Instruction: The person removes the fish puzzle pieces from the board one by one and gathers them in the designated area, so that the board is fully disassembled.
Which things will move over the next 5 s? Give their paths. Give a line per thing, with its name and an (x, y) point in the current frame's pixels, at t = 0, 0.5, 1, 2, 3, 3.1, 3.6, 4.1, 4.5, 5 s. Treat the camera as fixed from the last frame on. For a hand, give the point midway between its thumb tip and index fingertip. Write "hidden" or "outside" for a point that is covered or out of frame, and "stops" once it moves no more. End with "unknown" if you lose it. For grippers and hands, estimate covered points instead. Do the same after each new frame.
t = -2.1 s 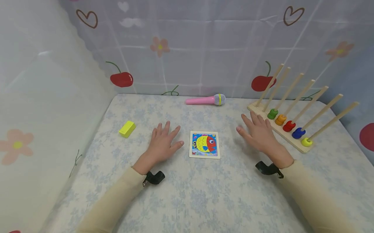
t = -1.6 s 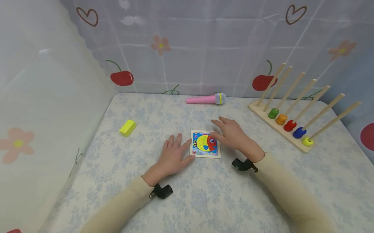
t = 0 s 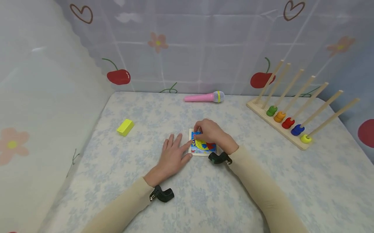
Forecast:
blue corner puzzle piece: (195, 135) (196, 134) (195, 134) (196, 133) (230, 128) (229, 128) (226, 130) stops
right hand: (196, 135) (197, 135) (196, 134) (195, 134) (230, 126) (230, 127) (227, 130) (226, 131) (226, 129) (228, 127)

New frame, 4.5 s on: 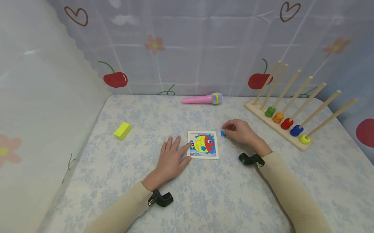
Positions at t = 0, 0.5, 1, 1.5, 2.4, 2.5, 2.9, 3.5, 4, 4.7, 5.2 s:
blue and yellow fish-back puzzle piece: (202, 137) (202, 137) (202, 137) (202, 137) (202, 137) (202, 137) (202, 137) (201, 137) (200, 137) (206, 130) (229, 129)
right hand: (225, 131) (226, 129) (217, 124) (207, 127) (203, 139) (203, 139) (203, 138) (202, 137) (203, 137) (209, 131) (232, 127)

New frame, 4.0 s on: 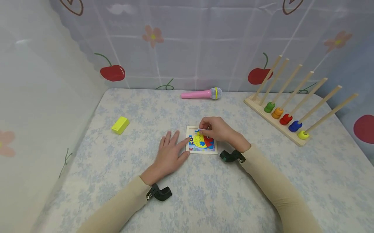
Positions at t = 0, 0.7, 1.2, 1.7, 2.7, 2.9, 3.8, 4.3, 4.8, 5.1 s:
blue and yellow fish-back puzzle piece: (199, 132) (205, 125) (229, 124) (234, 127) (231, 129) stops
right hand: (202, 132) (208, 126) (231, 122) (236, 126) (235, 127) (235, 127) (235, 127) (235, 126) (236, 124) (230, 124)

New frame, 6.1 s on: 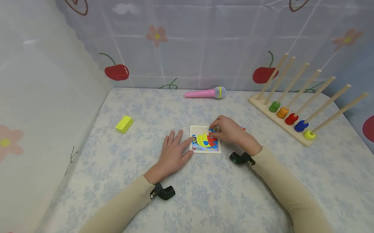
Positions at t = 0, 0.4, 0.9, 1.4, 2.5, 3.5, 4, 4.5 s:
red and blue fish-head puzzle piece: (213, 131) (213, 132) (213, 131) (213, 131) (215, 128) (249, 126) (249, 129) (248, 129)
right hand: (211, 133) (212, 133) (212, 133) (211, 132) (214, 128) (250, 125) stops

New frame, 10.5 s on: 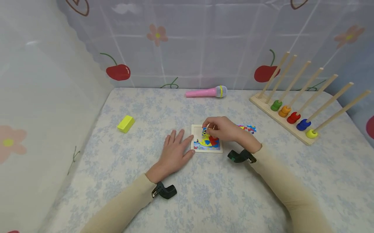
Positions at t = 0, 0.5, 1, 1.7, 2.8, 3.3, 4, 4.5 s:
striped fish-tail puzzle piece: (206, 131) (232, 134) (231, 136) stops
right hand: (207, 131) (234, 133) (233, 135) (232, 135) (233, 137) (233, 136) (233, 136) (235, 133)

